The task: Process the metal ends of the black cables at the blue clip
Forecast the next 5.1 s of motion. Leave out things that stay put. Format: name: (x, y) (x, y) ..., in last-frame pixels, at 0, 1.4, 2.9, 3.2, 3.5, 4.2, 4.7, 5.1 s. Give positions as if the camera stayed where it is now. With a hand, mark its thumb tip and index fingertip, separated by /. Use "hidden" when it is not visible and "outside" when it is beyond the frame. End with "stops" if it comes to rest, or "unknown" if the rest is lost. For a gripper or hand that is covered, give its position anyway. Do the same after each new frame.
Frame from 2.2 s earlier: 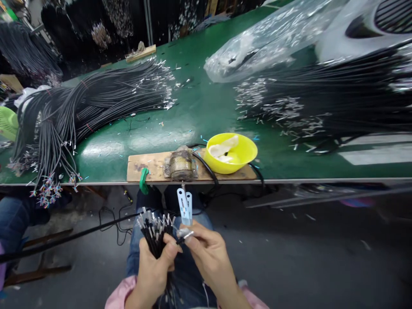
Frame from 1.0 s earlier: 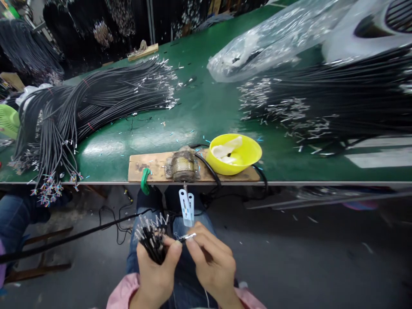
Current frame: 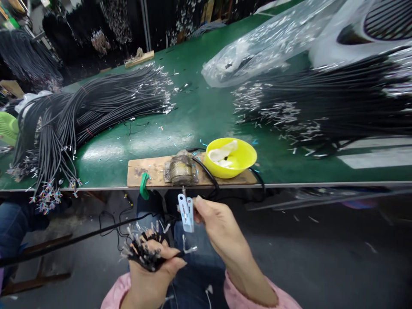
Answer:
bundle of black cables: (145, 252) (156, 248) (151, 237) (153, 240) (156, 245) (157, 243) (158, 247) (155, 244)
left hand: (180, 256)/(175, 258) (173, 251)/(174, 262) (179, 243)/(179, 242) (181, 244)/(180, 247) (180, 246)/(179, 243) (173, 244)/(173, 252) (182, 250)/(171, 249) (181, 247)/(183, 255)
right hand: (188, 195)/(197, 220) (196, 250)/(185, 242) (183, 192)/(185, 209) (202, 193)/(193, 220) (197, 234)/(211, 265) (180, 236)/(179, 251) (182, 235)/(187, 248) (189, 242)/(180, 245)

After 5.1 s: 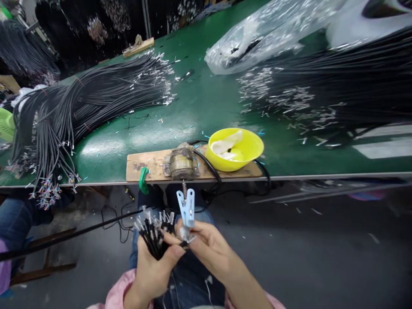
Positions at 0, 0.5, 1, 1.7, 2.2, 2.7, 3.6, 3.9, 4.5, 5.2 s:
bundle of black cables: (154, 238) (147, 234) (153, 236) (152, 236) (156, 236) (159, 237) (146, 240) (150, 231) (155, 237) (154, 236)
left hand: (181, 241)/(182, 249) (179, 237)/(173, 238) (181, 238)/(179, 240) (174, 234)/(179, 228) (180, 241)/(177, 243) (175, 237)/(179, 249) (183, 248)/(176, 249) (183, 235)/(177, 238) (176, 234)/(180, 228) (172, 240)/(170, 247)
right hand: (188, 236)/(180, 238) (188, 189)/(174, 196) (194, 189)/(173, 195) (185, 220)/(184, 229) (184, 228)/(190, 250) (184, 229)/(178, 233) (195, 192)/(180, 202) (184, 189)/(180, 201) (183, 239)/(189, 250) (183, 231)/(178, 248)

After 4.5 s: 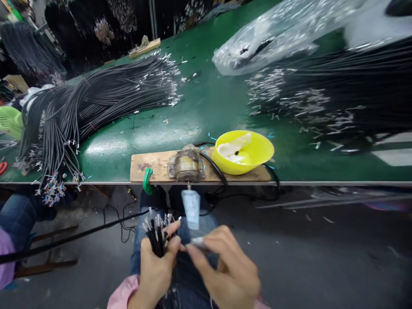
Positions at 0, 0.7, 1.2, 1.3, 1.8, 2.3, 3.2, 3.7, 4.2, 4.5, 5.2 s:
bundle of black cables: (158, 238) (157, 237) (160, 245) (159, 245) (158, 239) (152, 232) (164, 240) (159, 240) (167, 244) (160, 242) (153, 233)
left hand: (179, 236)/(183, 230) (175, 242)/(173, 249) (186, 252)/(175, 250) (186, 249)/(182, 255) (190, 248)/(188, 254) (187, 236)/(183, 241) (190, 247)/(181, 251) (177, 242)/(180, 253) (179, 249)/(183, 253) (189, 250)/(189, 257) (185, 236)/(189, 245)
right hand: (187, 241)/(193, 252) (187, 233)/(181, 251) (188, 232)/(193, 252) (192, 234)/(189, 247) (193, 224)/(193, 231) (186, 192)/(184, 204) (186, 232)/(191, 254) (190, 234)/(178, 232) (194, 238)/(190, 246) (194, 243)/(184, 245) (185, 189)/(193, 209)

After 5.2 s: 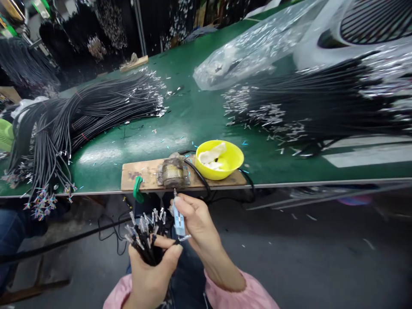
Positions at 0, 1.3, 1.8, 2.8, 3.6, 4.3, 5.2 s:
bundle of black cables: (145, 242) (141, 257) (151, 251) (160, 252) (152, 253) (153, 261) (154, 246)
left hand: (176, 244)/(180, 253) (170, 255)/(172, 259) (177, 252)/(181, 263) (179, 255)/(182, 261) (172, 252)/(175, 262) (172, 260)/(178, 255) (172, 257)/(179, 270)
right hand: (172, 197)/(182, 216) (169, 200)/(179, 217) (193, 203)/(176, 214) (172, 248)/(173, 252) (177, 242)/(181, 254) (178, 238)/(184, 260) (191, 265)/(186, 270)

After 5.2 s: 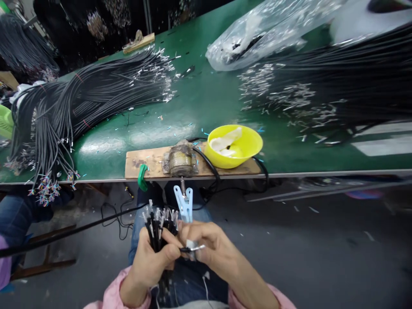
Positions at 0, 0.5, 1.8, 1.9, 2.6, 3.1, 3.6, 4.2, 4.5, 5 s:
bundle of black cables: (158, 232) (146, 238) (165, 238) (166, 237) (157, 233) (155, 234) (153, 233) (147, 236) (151, 228) (154, 240)
left hand: (177, 242)/(182, 254) (179, 244)/(177, 246) (186, 249)/(188, 262) (185, 247)/(182, 254) (172, 234)/(174, 247) (171, 235)/(173, 241) (170, 232)/(172, 242) (178, 242)/(177, 244) (180, 233)/(180, 236) (181, 244)/(182, 239)
right hand: (197, 251)/(191, 255) (192, 190)/(176, 205) (171, 228)/(169, 239) (177, 222)/(177, 241) (182, 226)/(176, 236) (183, 228)/(180, 238) (181, 226)/(180, 235) (188, 191)/(184, 206) (180, 184)/(186, 204) (205, 199)/(202, 219)

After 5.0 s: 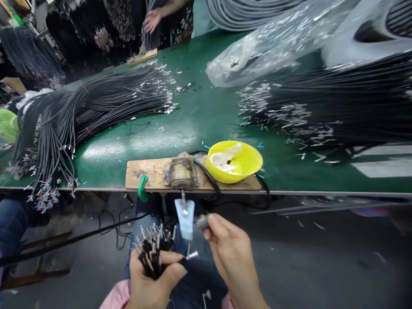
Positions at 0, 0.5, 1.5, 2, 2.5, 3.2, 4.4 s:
bundle of black cables: (153, 254) (160, 248) (162, 249) (155, 248) (149, 244) (154, 246) (155, 244)
left hand: (181, 260)/(182, 255) (185, 259)/(179, 268) (177, 254)/(175, 259) (183, 256)/(181, 259) (181, 251)/(176, 257) (179, 256)/(176, 260) (176, 249)/(174, 257)
right hand: (207, 213)/(203, 235) (181, 242)/(185, 261) (191, 248)/(179, 256) (184, 250)/(174, 251) (185, 200)/(181, 215) (199, 219)/(193, 235) (178, 243)/(177, 250)

